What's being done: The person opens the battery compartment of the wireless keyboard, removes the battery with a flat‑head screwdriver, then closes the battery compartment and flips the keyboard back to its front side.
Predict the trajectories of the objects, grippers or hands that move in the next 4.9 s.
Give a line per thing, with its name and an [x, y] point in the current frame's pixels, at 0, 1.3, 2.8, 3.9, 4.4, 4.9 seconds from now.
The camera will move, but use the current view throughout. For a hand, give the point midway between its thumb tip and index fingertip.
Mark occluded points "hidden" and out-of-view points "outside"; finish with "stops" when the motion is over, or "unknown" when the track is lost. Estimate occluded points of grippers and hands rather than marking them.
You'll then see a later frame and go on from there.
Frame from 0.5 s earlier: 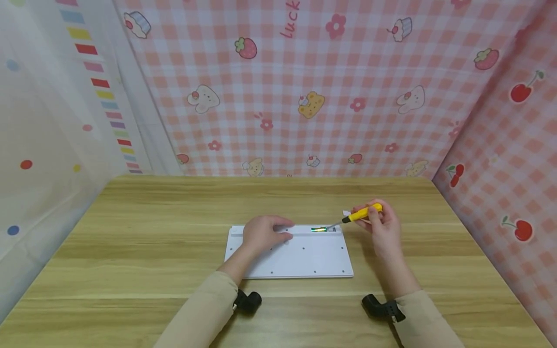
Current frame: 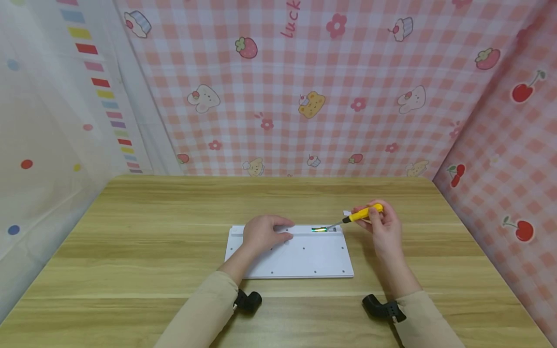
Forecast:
yellow-handled screwdriver: [356, 216] [355, 216] [367, 213] [421, 235] [417, 242] [417, 244]
right hand: [362, 203] [361, 203] [375, 204] [421, 227] [415, 236] [414, 235]

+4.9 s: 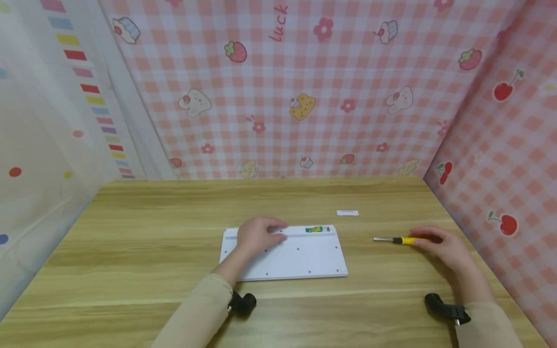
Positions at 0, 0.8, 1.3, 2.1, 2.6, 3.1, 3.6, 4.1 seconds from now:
green and yellow battery: [314, 229] [314, 229] [314, 229] [316, 230] [326, 220] [317, 213] stops
right hand: [405, 232] [349, 223] [316, 225] [314, 226] [324, 217] [316, 210] [315, 212] [320, 207]

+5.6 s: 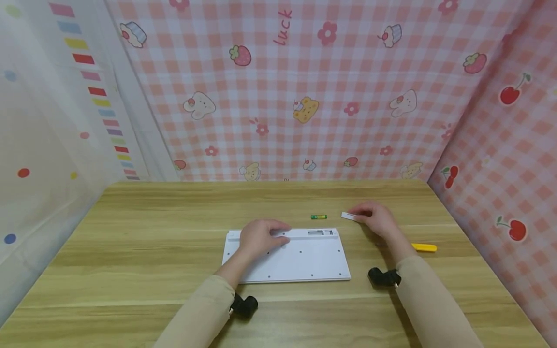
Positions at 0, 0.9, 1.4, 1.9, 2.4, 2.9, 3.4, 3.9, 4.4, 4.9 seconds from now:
small white battery cover: [351, 217] [319, 233] [318, 232] [318, 233] [318, 233] [318, 232] [319, 233] [320, 233] hidden hidden
right hand: [347, 212] [317, 227] [317, 227] [316, 228] [315, 230] [315, 231] [317, 233] [325, 230] [336, 236] [341, 249]

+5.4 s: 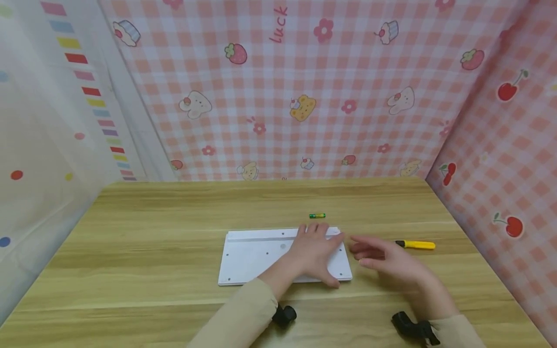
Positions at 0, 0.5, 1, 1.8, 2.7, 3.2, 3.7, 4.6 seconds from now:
white wireless keyboard: [284, 255] [286, 246] [281, 222] [254, 214] [259, 212] [263, 213] [275, 217] [280, 240]
left hand: [338, 255] [341, 240] [319, 203] [258, 179] [228, 177] [223, 180] [220, 196] [222, 230]
right hand: [351, 246] [354, 237] [337, 232] [316, 231] [306, 228] [313, 227] [329, 217] [337, 227]

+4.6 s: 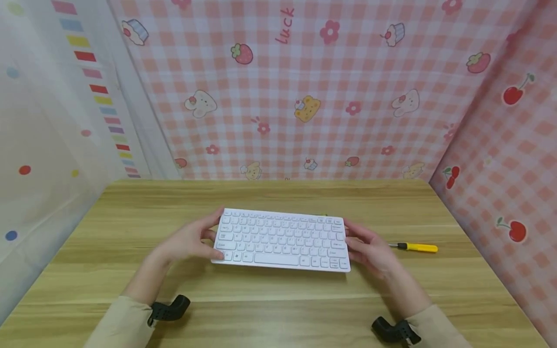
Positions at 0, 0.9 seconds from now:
white wireless keyboard: [282, 240] [283, 255]
left hand: [225, 229] [225, 246]

